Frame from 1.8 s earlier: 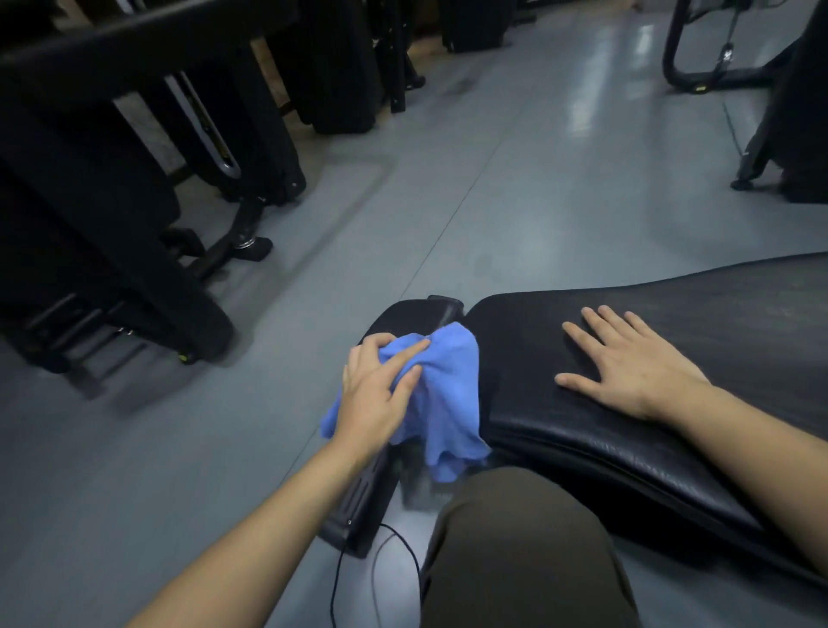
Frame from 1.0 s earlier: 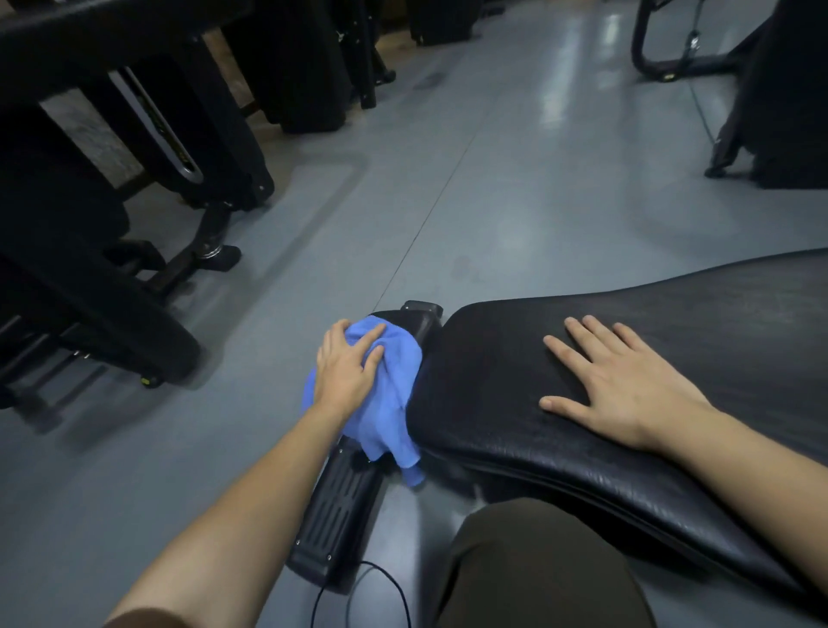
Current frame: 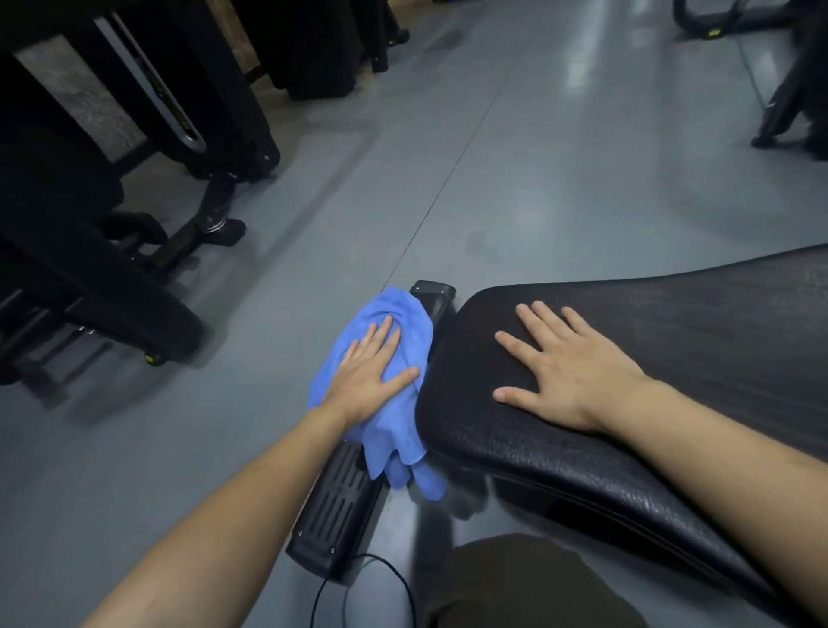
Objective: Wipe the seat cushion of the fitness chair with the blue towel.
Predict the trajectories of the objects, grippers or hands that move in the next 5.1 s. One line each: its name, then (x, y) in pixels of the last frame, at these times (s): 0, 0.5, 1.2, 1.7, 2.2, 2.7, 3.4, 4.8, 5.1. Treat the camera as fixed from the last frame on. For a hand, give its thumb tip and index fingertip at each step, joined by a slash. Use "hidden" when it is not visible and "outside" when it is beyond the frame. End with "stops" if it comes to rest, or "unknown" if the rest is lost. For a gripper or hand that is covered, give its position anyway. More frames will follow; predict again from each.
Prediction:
blue towel: (384, 378) (394, 371) (387, 373) (378, 386) (380, 381) (396, 367) (396, 368) (371, 406) (369, 405)
left hand: (413, 367)/(396, 324) (440, 308)/(428, 285) (417, 317)/(403, 296) (378, 341)/(366, 325) (403, 403)/(391, 357) (445, 338)/(456, 297) (454, 294)/(443, 301) (387, 431)/(363, 377) (393, 444)/(387, 361)

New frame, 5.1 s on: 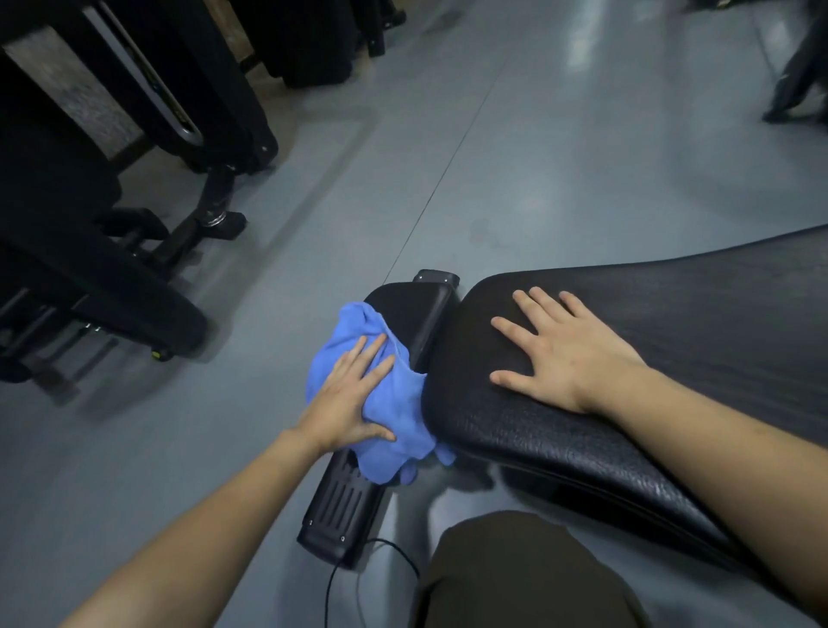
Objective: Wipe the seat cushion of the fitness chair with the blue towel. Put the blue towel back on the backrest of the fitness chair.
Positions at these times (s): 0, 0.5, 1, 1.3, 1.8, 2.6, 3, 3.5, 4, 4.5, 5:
blue towel: (375, 395) (390, 371) (390, 384) (389, 389) (388, 399) (613, 139) hidden hidden hidden hidden hidden
left hand: (400, 434)/(392, 351) (427, 397)/(433, 356) (380, 358)/(342, 327) (376, 361)/(355, 349) (345, 391)/(347, 379) outside unknown
right hand: (494, 370)/(494, 312) (495, 371)/(497, 312) (449, 365)/(461, 310) (369, 373)/(379, 302) (383, 357)/(393, 332) unknown

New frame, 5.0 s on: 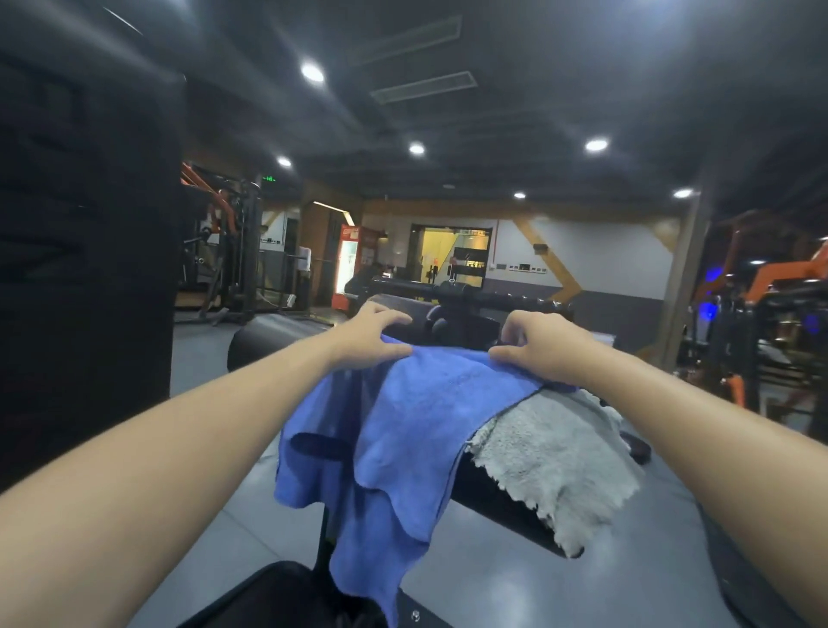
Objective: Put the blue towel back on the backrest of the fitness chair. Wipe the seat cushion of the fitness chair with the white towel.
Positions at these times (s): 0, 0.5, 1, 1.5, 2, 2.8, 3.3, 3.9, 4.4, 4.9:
blue towel: (395, 440) (370, 433) stops
white towel with jagged edges: (559, 460) (559, 460) (582, 468) (627, 487) outside outside outside outside outside outside
left hand: (413, 349)/(412, 323) (528, 462)/(532, 414) (540, 483)/(564, 439) (521, 460)/(545, 444) outside/(371, 589) outside outside outside outside outside
right hand: (488, 347)/(506, 343) (542, 406)/(543, 380) (611, 480)/(575, 427) (727, 499)/(683, 464) (799, 626)/(663, 543) outside outside outside outside outside

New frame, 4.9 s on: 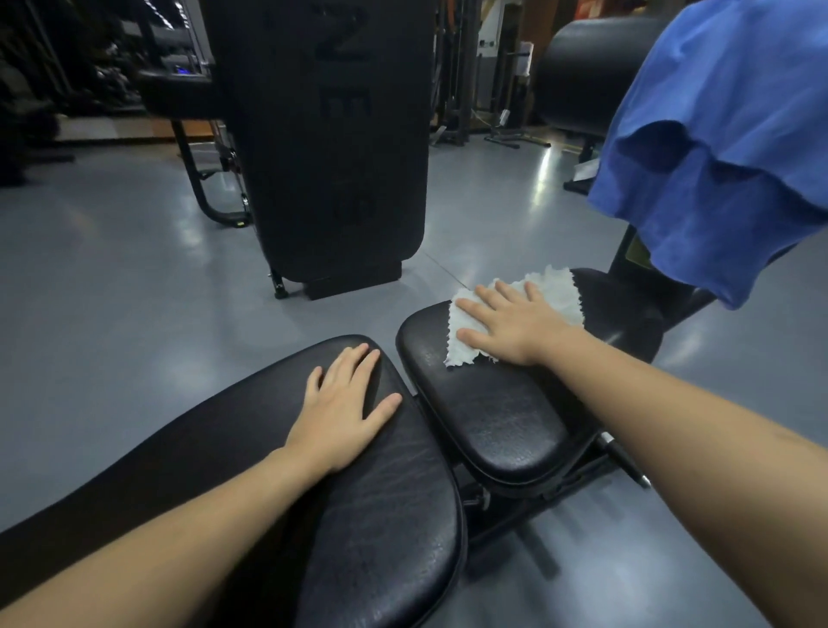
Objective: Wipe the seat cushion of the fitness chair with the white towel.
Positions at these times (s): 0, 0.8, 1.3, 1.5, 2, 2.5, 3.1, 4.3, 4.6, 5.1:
white towel with jagged edges: (514, 315) (464, 349) (434, 335) (446, 328) (534, 310) (534, 296) (601, 316) (546, 415) (528, 413) (477, 385)
right hand: (460, 330)/(459, 295) (423, 380)/(405, 343) (399, 349)/(394, 330) (406, 336)/(407, 314) (480, 323)/(490, 291) (492, 291)/(508, 285) (562, 316)/(580, 285) (531, 480)/(509, 398) (498, 485)/(483, 401) (438, 437)/(420, 358)

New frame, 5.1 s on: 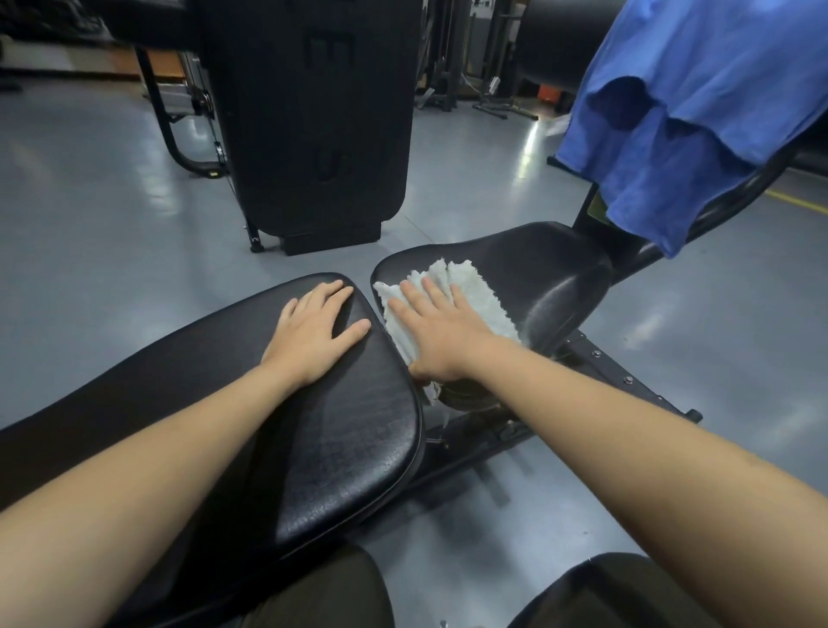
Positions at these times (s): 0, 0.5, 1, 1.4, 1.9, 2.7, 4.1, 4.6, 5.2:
white towel with jagged edges: (442, 317) (423, 291) (468, 322) (478, 338) (452, 346) (226, 378) (340, 328) (347, 320) (380, 444)
left hand: (363, 318)/(348, 285) (365, 320)/(350, 286) (366, 323)/(350, 287) (417, 318)/(415, 311) (360, 305)/(355, 307) (118, 365)/(107, 372) (373, 334)/(374, 301) (371, 328)/(373, 311) (398, 485)/(427, 457)
right hand: (405, 362)/(392, 292) (388, 329)/(370, 278) (417, 371)/(408, 302) (431, 379)/(423, 317) (387, 376)/(383, 321) (257, 392)/(275, 357) (420, 310)/(422, 278) stops

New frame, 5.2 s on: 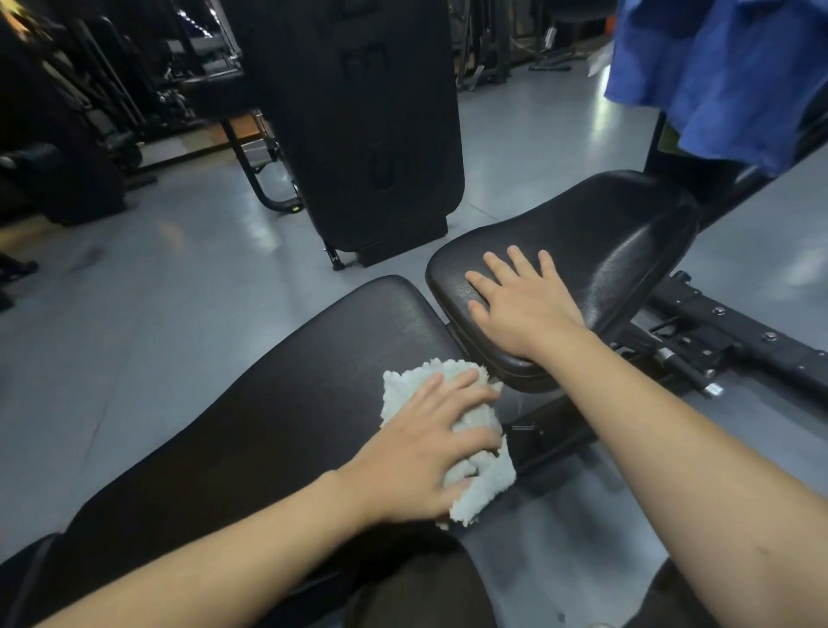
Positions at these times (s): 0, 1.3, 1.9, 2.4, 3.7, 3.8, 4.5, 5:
white towel with jagged edges: (446, 434) (363, 303) (291, 351) (224, 407) (59, 552) (50, 579) (113, 549) outside
left hand: (469, 472)/(496, 443) (382, 300)/(376, 274) (314, 337)/(301, 322) (247, 393)/(234, 373) (79, 545)/(72, 519) (74, 577)/(67, 540) (146, 554)/(144, 502) outside/(106, 580)
right hand: (472, 296)/(470, 265) (370, 337)/(382, 293) (335, 367)/(343, 327) (263, 413)/(283, 371) (183, 477)/(191, 433) (177, 485)/(187, 442) (198, 499)/(202, 451) (207, 493)/(226, 441)

